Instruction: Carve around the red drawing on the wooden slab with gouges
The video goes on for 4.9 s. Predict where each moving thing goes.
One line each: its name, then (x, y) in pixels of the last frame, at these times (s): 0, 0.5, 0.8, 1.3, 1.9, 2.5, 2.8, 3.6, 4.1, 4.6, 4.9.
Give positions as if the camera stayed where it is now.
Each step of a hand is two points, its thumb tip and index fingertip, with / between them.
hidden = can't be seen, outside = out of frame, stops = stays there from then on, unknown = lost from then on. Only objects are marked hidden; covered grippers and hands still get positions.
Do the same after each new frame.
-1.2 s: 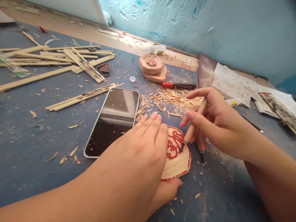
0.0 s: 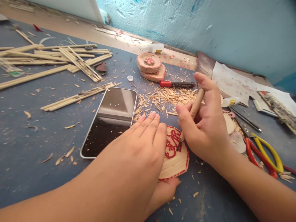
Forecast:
wooden-handled carving gouge: (191, 117) (190, 117) (190, 117) (182, 119) (182, 120) (187, 130) (195, 121) (197, 114) (186, 116) (193, 121) (193, 120)
left hand: (175, 173)/(165, 131) (175, 172)/(165, 133) (175, 172)/(167, 134) (178, 168)/(173, 132) (178, 172)/(169, 133) (183, 166)/(179, 125) (177, 171)/(171, 131) (177, 176)/(166, 137) (178, 175)/(169, 133) (179, 180)/(166, 131) (179, 181)/(165, 133)
right hand: (177, 106)/(191, 77) (180, 103)/(189, 75) (180, 102)/(186, 78) (166, 107)/(169, 92) (165, 107)/(167, 94) (174, 108)/(176, 102) (189, 97)/(198, 95) (182, 107)/(184, 84) (172, 107)/(174, 100) (182, 105)/(185, 90) (182, 106)/(185, 90)

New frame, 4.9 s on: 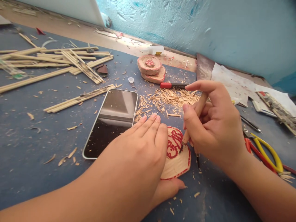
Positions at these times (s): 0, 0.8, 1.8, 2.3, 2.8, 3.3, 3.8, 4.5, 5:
wooden-handled carving gouge: (193, 120) (190, 112) (195, 121) (199, 120) (196, 119) (188, 122) (195, 128) (196, 130) (197, 130)
left hand: (180, 181)/(165, 134) (184, 176)/(168, 135) (186, 166)/(178, 125) (179, 180)/(167, 134) (183, 184)/(171, 132) (182, 175)/(171, 134) (192, 164)/(181, 123) (180, 183)/(165, 134) (182, 177)/(169, 132)
right hand: (182, 107)/(185, 92) (179, 108)/(180, 97) (180, 120)/(187, 101) (182, 111)/(190, 89) (174, 115)/(182, 88) (178, 111)/(180, 99) (180, 114)/(197, 109) (175, 116)/(198, 112) (182, 119)/(198, 124)

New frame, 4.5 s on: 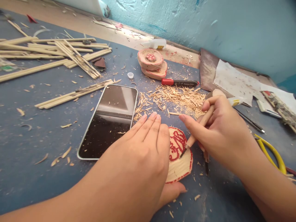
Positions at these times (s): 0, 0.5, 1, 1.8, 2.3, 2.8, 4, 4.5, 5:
wooden-handled carving gouge: (198, 130) (200, 131) (203, 130) (210, 128) (210, 128) (211, 129) hidden hidden (226, 138)
left hand: (180, 184)/(166, 133) (182, 178)/(170, 131) (182, 180)/(170, 135) (176, 185)/(164, 132) (178, 183)/(166, 132) (178, 185)/(164, 136) (181, 184)/(166, 134) (178, 186)/(165, 134) (177, 187)/(165, 135)
right hand: (176, 115)/(201, 111) (184, 118)/(200, 124) unknown

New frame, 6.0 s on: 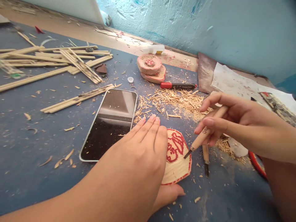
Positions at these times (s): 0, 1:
wooden-handled carving gouge: (205, 132) (223, 131)
right hand: (198, 123)/(201, 116) (216, 126)/(231, 108)

